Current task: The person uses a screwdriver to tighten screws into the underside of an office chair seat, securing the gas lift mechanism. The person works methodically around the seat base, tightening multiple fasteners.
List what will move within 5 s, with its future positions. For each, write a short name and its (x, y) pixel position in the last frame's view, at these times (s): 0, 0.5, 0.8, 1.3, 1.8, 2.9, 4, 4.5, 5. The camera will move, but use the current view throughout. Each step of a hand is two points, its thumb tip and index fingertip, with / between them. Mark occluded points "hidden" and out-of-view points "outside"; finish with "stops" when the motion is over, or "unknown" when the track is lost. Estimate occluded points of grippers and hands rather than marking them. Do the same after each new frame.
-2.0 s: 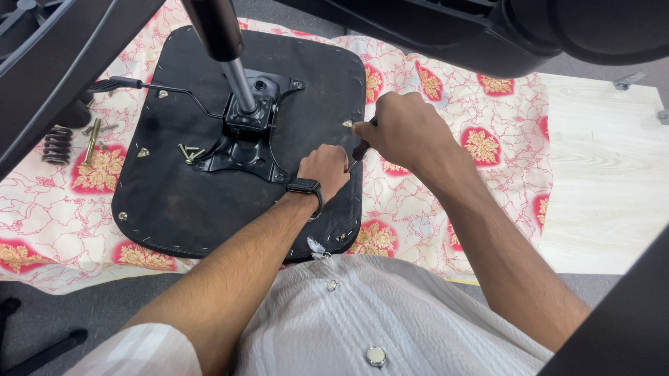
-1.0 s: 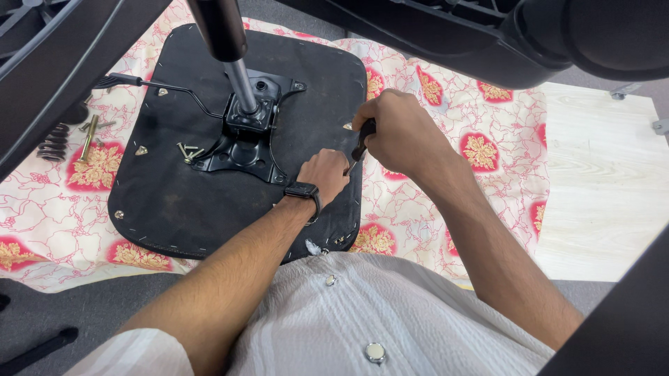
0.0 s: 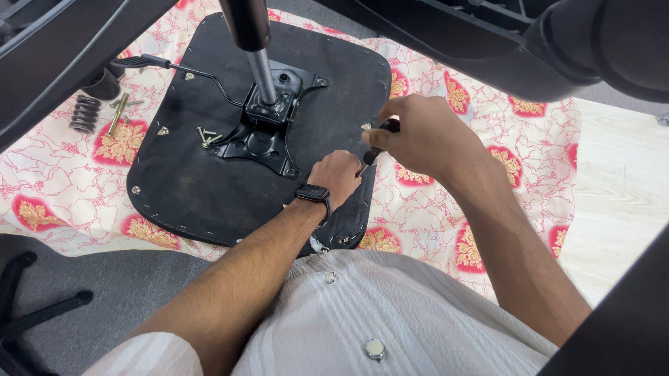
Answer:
right hand: (372, 140)/(388, 132) (376, 148)/(380, 130) (370, 141)/(398, 147) (368, 148)/(371, 130) (371, 147)/(375, 131) (371, 143)/(385, 137) (375, 139)/(402, 142) (362, 143)/(375, 130) (378, 149)/(376, 148)

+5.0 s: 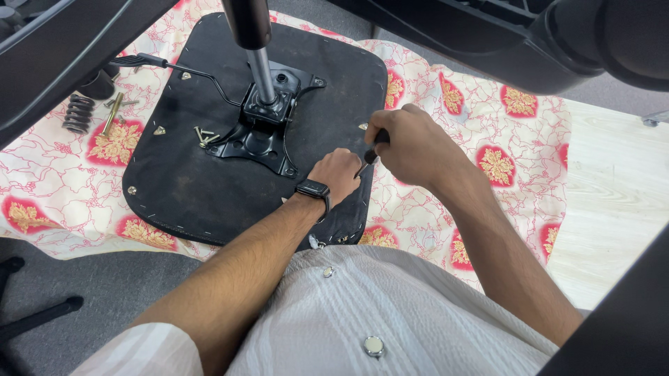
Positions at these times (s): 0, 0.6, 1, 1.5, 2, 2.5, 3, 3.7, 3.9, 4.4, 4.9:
right hand: (380, 146)/(377, 145) (377, 142)/(377, 143) (380, 135)/(381, 119) (354, 134)/(378, 125) (394, 145)/(377, 139) (364, 123)/(395, 138) (368, 134)/(379, 133) (367, 122)/(389, 148) (380, 135)/(388, 140) (370, 126)/(396, 142) (358, 127)/(383, 122)

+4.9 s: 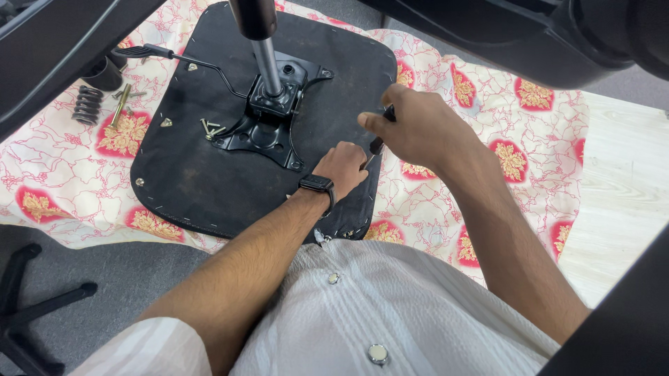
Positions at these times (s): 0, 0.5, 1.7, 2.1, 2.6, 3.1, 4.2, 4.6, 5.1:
right hand: (364, 121)/(391, 116) (370, 128)/(383, 118) (365, 125)/(386, 125) (375, 129)/(393, 132) (385, 125)/(403, 126) (377, 116)/(401, 130) (370, 120)/(391, 118) (391, 132)/(378, 121) (396, 135)/(381, 124)

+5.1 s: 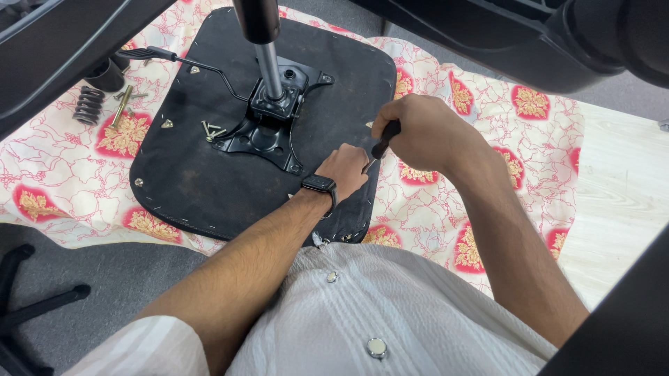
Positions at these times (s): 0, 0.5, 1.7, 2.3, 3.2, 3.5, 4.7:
right hand: (394, 139)/(379, 128) (384, 143)/(376, 132) (391, 138)/(379, 130) (392, 139)/(382, 131) (381, 125)/(399, 131) (372, 131)/(384, 125) (379, 120)/(396, 124)

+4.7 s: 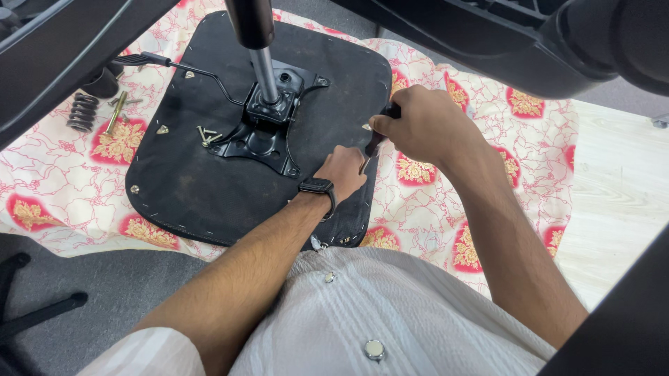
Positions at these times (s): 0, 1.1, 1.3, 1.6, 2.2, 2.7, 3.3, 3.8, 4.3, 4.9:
right hand: (376, 124)/(393, 127) (361, 121)/(369, 104) (366, 113)/(369, 90) (366, 115)/(372, 97) (375, 110)/(387, 90) (373, 107)/(382, 88) (366, 108)/(374, 97) (376, 104)/(378, 95) (380, 106)/(403, 98) (375, 109)/(391, 97)

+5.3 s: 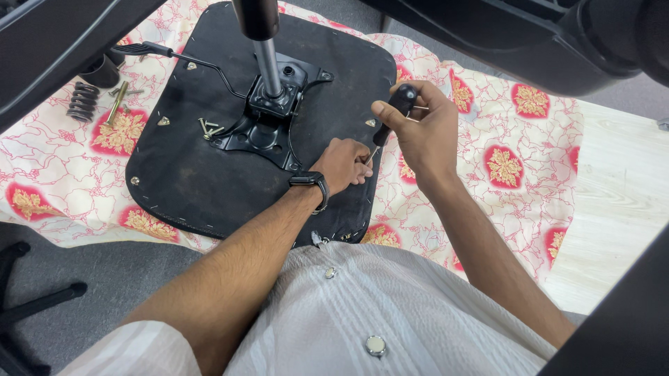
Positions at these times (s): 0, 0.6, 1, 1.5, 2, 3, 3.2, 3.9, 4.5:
right hand: (378, 108)/(392, 93) (379, 103)/(391, 85) (384, 103)/(397, 94) (376, 107)/(391, 95) (370, 107)/(391, 107) (374, 113)/(395, 89) (374, 115)/(387, 89) (378, 114)/(392, 94) (384, 103)/(392, 89)

